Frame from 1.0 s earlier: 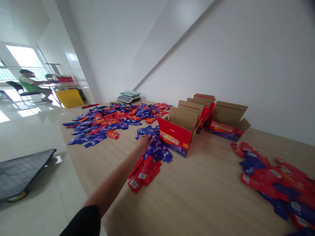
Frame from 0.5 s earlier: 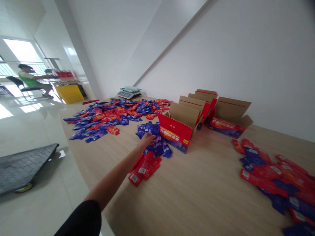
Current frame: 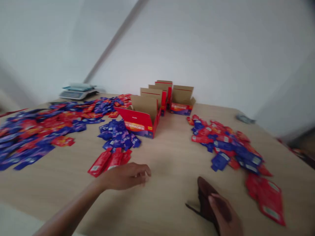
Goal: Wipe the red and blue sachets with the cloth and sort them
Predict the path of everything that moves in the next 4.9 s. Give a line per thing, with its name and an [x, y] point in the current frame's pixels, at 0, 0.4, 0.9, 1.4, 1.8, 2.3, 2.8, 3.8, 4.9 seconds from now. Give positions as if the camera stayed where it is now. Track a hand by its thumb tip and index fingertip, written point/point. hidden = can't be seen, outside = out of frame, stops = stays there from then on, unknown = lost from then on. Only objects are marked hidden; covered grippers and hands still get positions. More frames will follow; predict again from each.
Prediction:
brown cloth: hidden [209, 228] [211, 224] [216, 234] [219, 231] [216, 221] [168, 225] [175, 179] [163, 232]
blue sachet: [220, 161] [233, 162] [225, 162] [197, 177] [183, 210] [184, 219] [182, 208] [178, 214] [177, 207]
left hand: [149, 178]/[151, 177] [225, 169]/[222, 165] [224, 163]/[219, 157] [191, 177]/[187, 174] [162, 208]/[170, 205] outside outside outside outside

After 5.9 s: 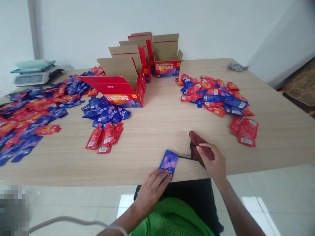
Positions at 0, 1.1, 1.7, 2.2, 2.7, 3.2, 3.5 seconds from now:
brown cloth: [199, 147] [199, 146] [169, 138] [161, 149] [158, 167] [165, 137] [181, 130]
blue sachet: [169, 163] [169, 156] [168, 156] [166, 161] [169, 151] [167, 157] [168, 157]
right hand: [199, 149]/[200, 145] [197, 145]/[199, 142] [171, 143]/[168, 141] [165, 153]/[162, 151] [162, 168]/[158, 167] [168, 140]/[165, 138] [180, 132]/[180, 127]

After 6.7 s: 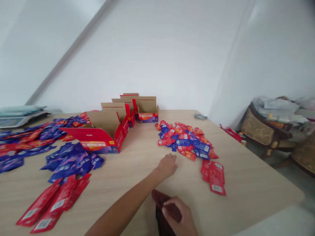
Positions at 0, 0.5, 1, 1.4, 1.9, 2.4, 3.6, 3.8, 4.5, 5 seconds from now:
brown cloth: [165, 210] [166, 210] [167, 211] [167, 211] [171, 209] [170, 208] outside [134, 200] [134, 196] [115, 235]
red sachet: [188, 154] [192, 153] [193, 155] [180, 159] [134, 219] [136, 220] [137, 211] [133, 227] [133, 227] [137, 210]
left hand: [178, 164]/[177, 161] [190, 158]/[194, 155] [192, 157]/[193, 156] [180, 157]/[179, 160] [138, 205]/[137, 193] outside outside outside outside outside

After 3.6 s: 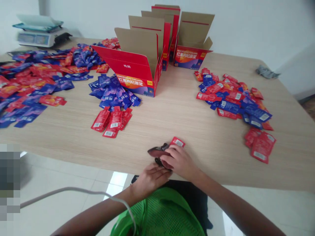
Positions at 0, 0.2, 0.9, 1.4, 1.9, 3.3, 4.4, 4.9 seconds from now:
brown cloth: [161, 156] [172, 138] [172, 135] [160, 155] [190, 121] hidden hidden hidden
red sachet: [175, 146] [172, 154] [172, 154] [175, 145] [174, 151] [123, 142] [107, 117] [116, 120]
left hand: [167, 180]/[174, 173] [168, 180]/[175, 173] [169, 180]/[174, 172] [168, 179]/[172, 173] [169, 183]/[173, 174] [110, 126]/[112, 130] [97, 122]/[92, 126] [110, 124]/[105, 121]
right hand: [168, 156]/[164, 154] [174, 143]/[171, 140] [174, 137]/[173, 134] [164, 157]/[161, 155] [190, 124]/[189, 121] unknown

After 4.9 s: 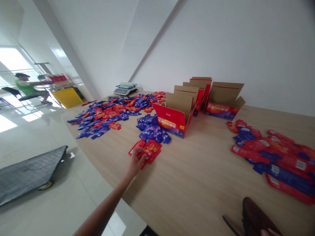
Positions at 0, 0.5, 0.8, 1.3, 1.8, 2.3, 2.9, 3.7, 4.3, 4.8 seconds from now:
brown cloth: hidden [264, 235] [261, 235] outside outside outside outside [200, 222] [200, 221] [216, 177]
red sachet: [150, 151] [160, 154] [166, 155] stops
red sachet: [288, 188] [288, 188] [288, 188] [288, 188] [292, 185] [258, 190] [206, 220] [209, 209] [209, 209] [209, 225]
left hand: [146, 154]/[142, 150] [152, 160]/[152, 159] [164, 171]/[164, 167] [285, 206]/[289, 201] [295, 198]/[290, 186] [260, 187]/[251, 192] [203, 216]/[207, 199] outside outside outside

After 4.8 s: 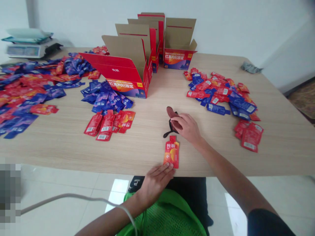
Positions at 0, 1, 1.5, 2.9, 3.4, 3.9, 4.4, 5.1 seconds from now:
brown cloth: [174, 121] [164, 159] [176, 121] [210, 145] [172, 145] [169, 149] [184, 131] [202, 140]
red sachet: [172, 153] [172, 148] [171, 153] [178, 149] [174, 152] [177, 145] [177, 152] [177, 150]
left hand: [171, 178]/[176, 171] [170, 178]/[174, 176] [176, 182]/[177, 170] [172, 175]/[174, 167] [173, 178]/[177, 168] [172, 177]/[177, 171] [173, 178]/[177, 170] [176, 181]/[178, 163]
right hand: [173, 124]/[171, 121] [169, 163]/[165, 160] [176, 125]/[175, 123] [212, 142]/[214, 140] [173, 150]/[171, 147] [172, 152]/[170, 148] [183, 134]/[182, 130] [202, 141]/[204, 137]

